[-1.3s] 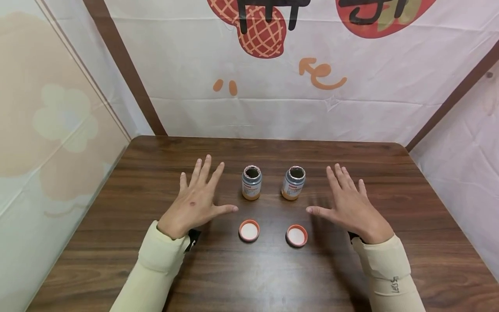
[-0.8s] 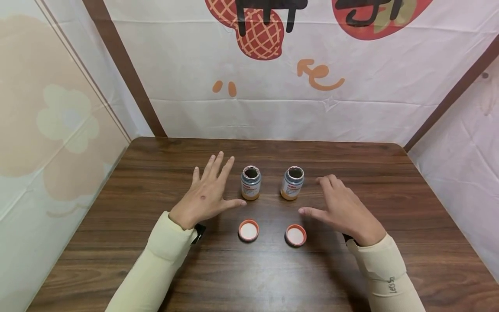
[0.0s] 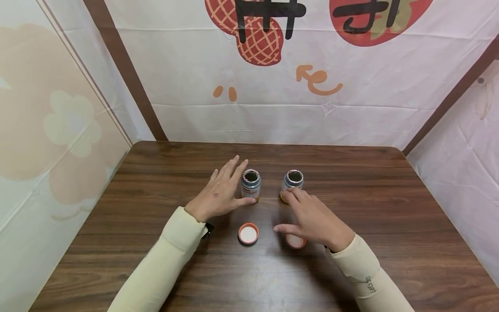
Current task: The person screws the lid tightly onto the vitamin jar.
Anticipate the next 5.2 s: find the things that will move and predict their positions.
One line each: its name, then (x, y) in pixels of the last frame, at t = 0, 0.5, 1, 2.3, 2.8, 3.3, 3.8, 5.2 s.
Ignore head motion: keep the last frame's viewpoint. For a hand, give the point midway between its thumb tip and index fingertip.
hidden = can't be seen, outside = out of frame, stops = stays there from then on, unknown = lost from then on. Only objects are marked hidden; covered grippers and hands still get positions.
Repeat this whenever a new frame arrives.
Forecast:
left hand: (241, 180) (246, 179) (248, 177) (248, 180) (247, 181) (247, 181) (246, 182) (248, 188)
right hand: (267, 212) (259, 216) (253, 222) (241, 231) (239, 232) (240, 235) (240, 236) (238, 231)

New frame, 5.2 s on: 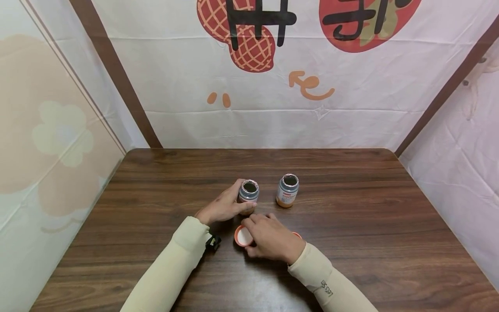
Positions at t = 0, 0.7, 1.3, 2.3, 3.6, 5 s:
vitamin jar: (248, 196) (248, 201) (247, 205) (246, 209) (246, 217) (247, 221)
gray lid with orange inside: (243, 236) (248, 237) (253, 236) (262, 224) (262, 216) (258, 218)
left hand: (244, 193) (243, 200) (243, 205) (242, 210) (245, 219) (247, 220)
right hand: (234, 237) (237, 239) (242, 238) (249, 221) (249, 214) (245, 216)

